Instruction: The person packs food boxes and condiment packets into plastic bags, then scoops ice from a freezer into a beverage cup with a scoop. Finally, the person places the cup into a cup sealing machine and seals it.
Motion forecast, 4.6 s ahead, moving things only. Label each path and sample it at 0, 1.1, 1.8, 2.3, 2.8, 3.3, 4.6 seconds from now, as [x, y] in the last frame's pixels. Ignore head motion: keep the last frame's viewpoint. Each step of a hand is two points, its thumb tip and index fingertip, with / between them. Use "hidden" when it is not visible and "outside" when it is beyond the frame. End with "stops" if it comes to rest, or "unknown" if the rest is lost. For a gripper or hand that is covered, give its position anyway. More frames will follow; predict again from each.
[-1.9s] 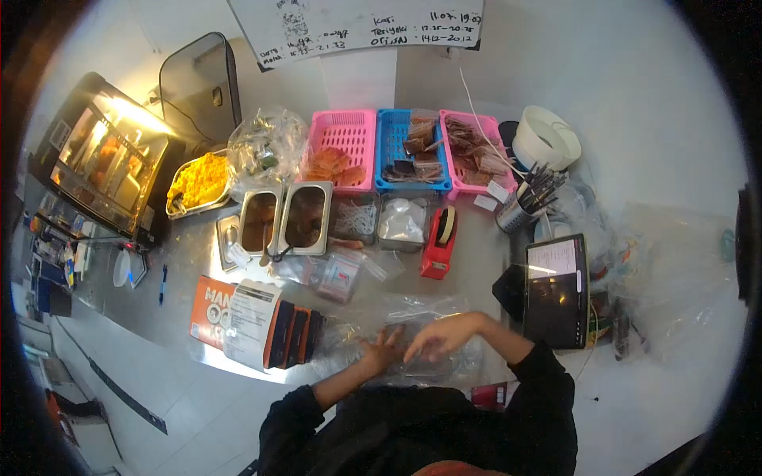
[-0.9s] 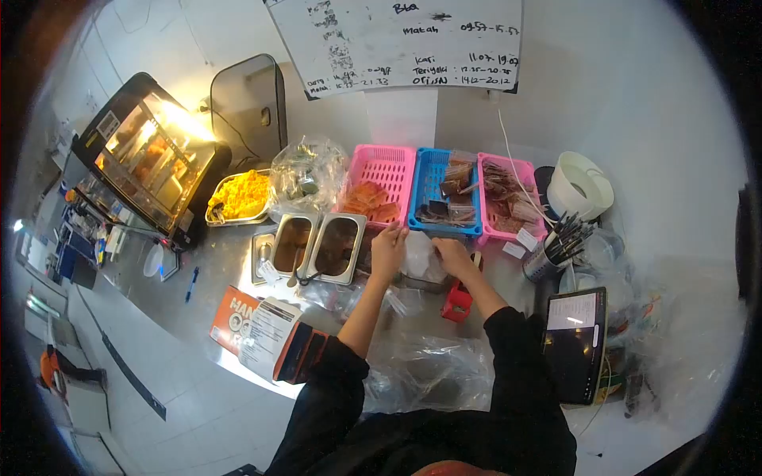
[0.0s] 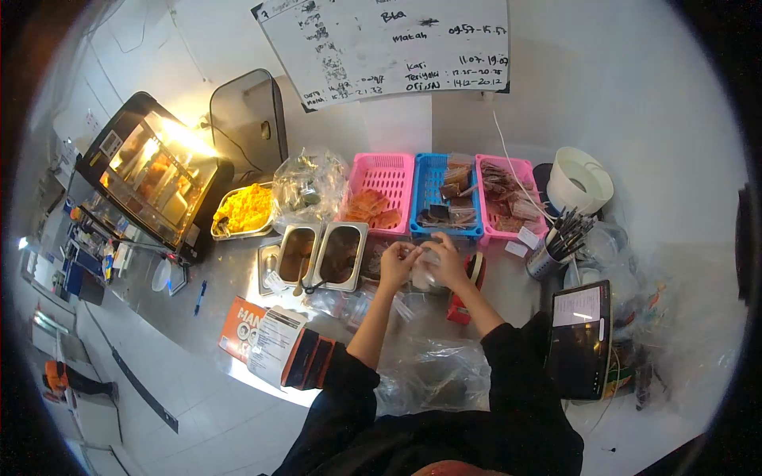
thin clear plastic sheet: hidden hidden [461, 224] [346, 254] [372, 275] [346, 261] hidden
left hand: [420, 250]/[413, 250] [416, 268]/[419, 248] [425, 254]/[419, 241] [384, 238]/[380, 230] [427, 255]/[421, 237] [399, 247]/[399, 231] [262, 472]/[276, 441]
right hand: [425, 262]/[427, 247] [430, 257]/[427, 249] [469, 212]/[461, 219] [439, 251]/[438, 240] [470, 215]/[464, 215] [423, 255]/[428, 243] [420, 415]/[411, 394]

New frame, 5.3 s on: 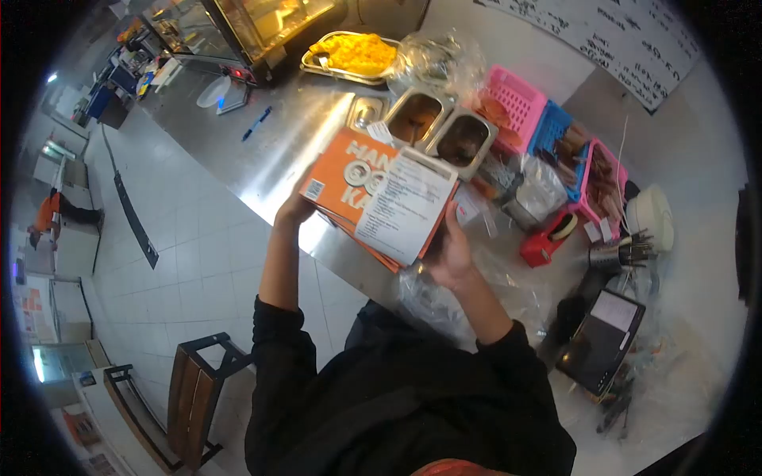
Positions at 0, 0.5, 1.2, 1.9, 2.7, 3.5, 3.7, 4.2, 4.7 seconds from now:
large clear plastic bag: [476, 297] [476, 297] [476, 297] [476, 294] [475, 287] [481, 296] [488, 299] [501, 309] [498, 307]
orange food boxes with receipt: [379, 193] [477, 295] [482, 292] [500, 312] stops
orange Mang Katsu food box: [367, 246] [367, 246] [367, 246] [388, 203] [513, 327] [511, 321] [517, 317] [516, 319] [577, 357]
orange Mang Katsu food box: [404, 253] [404, 253] [404, 253] [404, 253] [404, 253] [404, 253] [404, 253] [404, 253] [397, 240]
left hand: [325, 176]/[326, 159] [426, 312]/[410, 287] [438, 340]/[434, 331] [381, 230]/[416, 177] [523, 349]/[529, 302] [486, 348]/[508, 338] [493, 344]/[513, 332] [500, 355]/[515, 331] [359, 269]/[415, 225]
right hand: [458, 201]/[416, 195] [509, 244]/[486, 253] [516, 249]/[492, 252] [523, 319]/[526, 301] [543, 339]/[556, 315] [513, 387]/[509, 385] [527, 390]/[528, 386] [562, 421]/[545, 419] [563, 335]/[563, 311]

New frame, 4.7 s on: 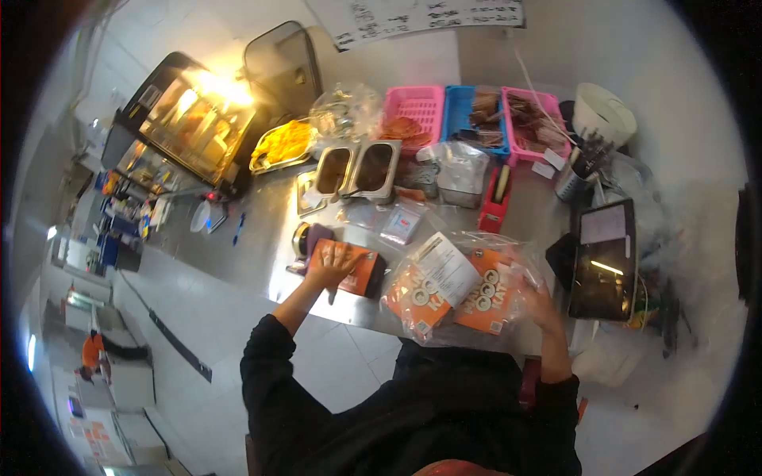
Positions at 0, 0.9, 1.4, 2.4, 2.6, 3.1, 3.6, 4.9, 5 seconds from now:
large clear plastic bag: [464, 286] [474, 302] [460, 284] [426, 274] [398, 263] [411, 270] [400, 258] stops
orange food boxes with receipt: [429, 286] [429, 286] [429, 286] [394, 265] [370, 250] stops
orange Mang Katsu food box: [345, 268] [492, 312] [488, 282] [450, 275] [426, 263] stops
black straw: hidden hidden hidden hidden hidden [575, 124] [376, 228] hidden hidden
left hand: [331, 303]/[359, 251] [507, 306]/[487, 281] [506, 298]/[493, 265] [346, 294]/[362, 271] [328, 279]/[337, 267] [385, 268]/[358, 243] [347, 283]/[341, 274] [585, 321]/[591, 322] [617, 298]/[622, 295]
right hand: [517, 276]/[510, 254] [558, 306]/[539, 273] [491, 339]/[507, 308] [467, 300]/[458, 292] [506, 239]/[506, 232] [605, 121]/[596, 119] [379, 184]/[379, 189] [673, 267]/[675, 249] [671, 278]/[677, 259]

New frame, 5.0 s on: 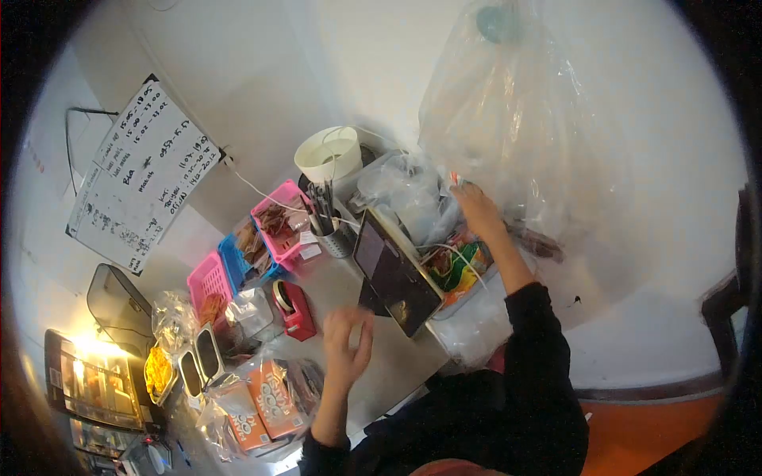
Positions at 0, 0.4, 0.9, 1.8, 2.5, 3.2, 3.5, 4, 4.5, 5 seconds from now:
small clear plastic cup bag: hidden hidden [447, 203] [423, 157] [215, 432] outside outside outside outside outside
left hand: [367, 323]/[367, 318] [437, 212]/[436, 204] [443, 222]/[436, 208] [399, 143]/[406, 135] [155, 453]/[153, 445] outside outside outside outside outside
right hand: [465, 213]/[453, 195] [462, 221]/[462, 217] [457, 220]/[456, 219] [427, 200]/[432, 169] [293, 429]/[270, 408] outside outside outside outside outside

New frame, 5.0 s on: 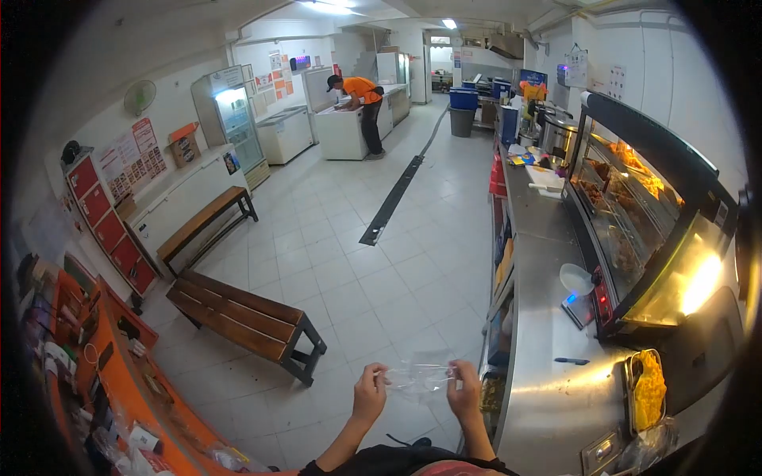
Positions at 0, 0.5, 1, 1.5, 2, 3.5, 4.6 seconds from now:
small clear plastic cup bag: [419, 375] [406, 352] [378, 346] [350, 340] [359, 334] [366, 355] [351, 348]
left hand: [390, 375]/[384, 377] [376, 350]/[370, 350] [371, 337]/[357, 336] [340, 325]/[331, 330] [351, 331]/[346, 329] [352, 357]/[357, 356] [356, 364]/[343, 331]
right hand: [448, 373]/[455, 366] [435, 345]/[443, 348] [391, 334]/[402, 343] [363, 336]/[371, 338] [374, 330]/[373, 329] [374, 345]/[376, 336] [361, 354]/[356, 337]

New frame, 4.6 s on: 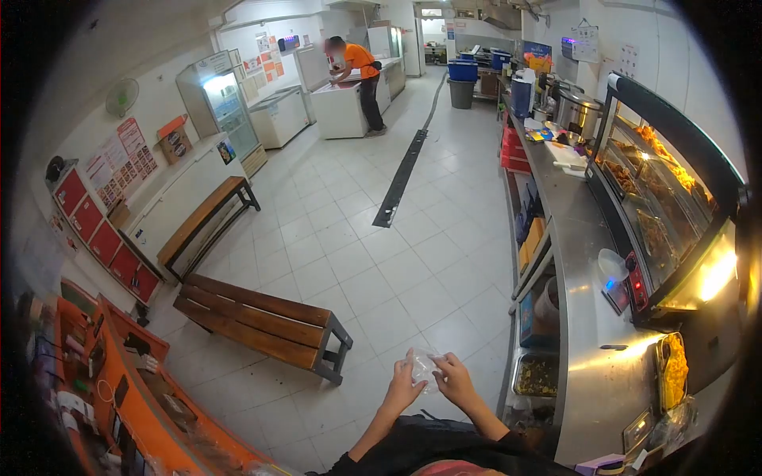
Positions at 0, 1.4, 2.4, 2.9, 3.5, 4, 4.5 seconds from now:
small clear plastic cup bag: [424, 369] [415, 376] [425, 380] [425, 377] [420, 380] [402, 389] [394, 395]
left hand: [429, 384]/[410, 350] [416, 379]/[407, 364] [427, 388]/[420, 367] [424, 382]/[424, 373] [420, 384]/[418, 379] [406, 392]/[402, 387] [400, 398]/[395, 393]
right hand: [436, 374]/[431, 358] [426, 389]/[421, 386] [436, 384]/[434, 373] [428, 384]/[430, 377] [424, 386]/[424, 381] [410, 393]/[408, 388] [404, 398]/[401, 394]

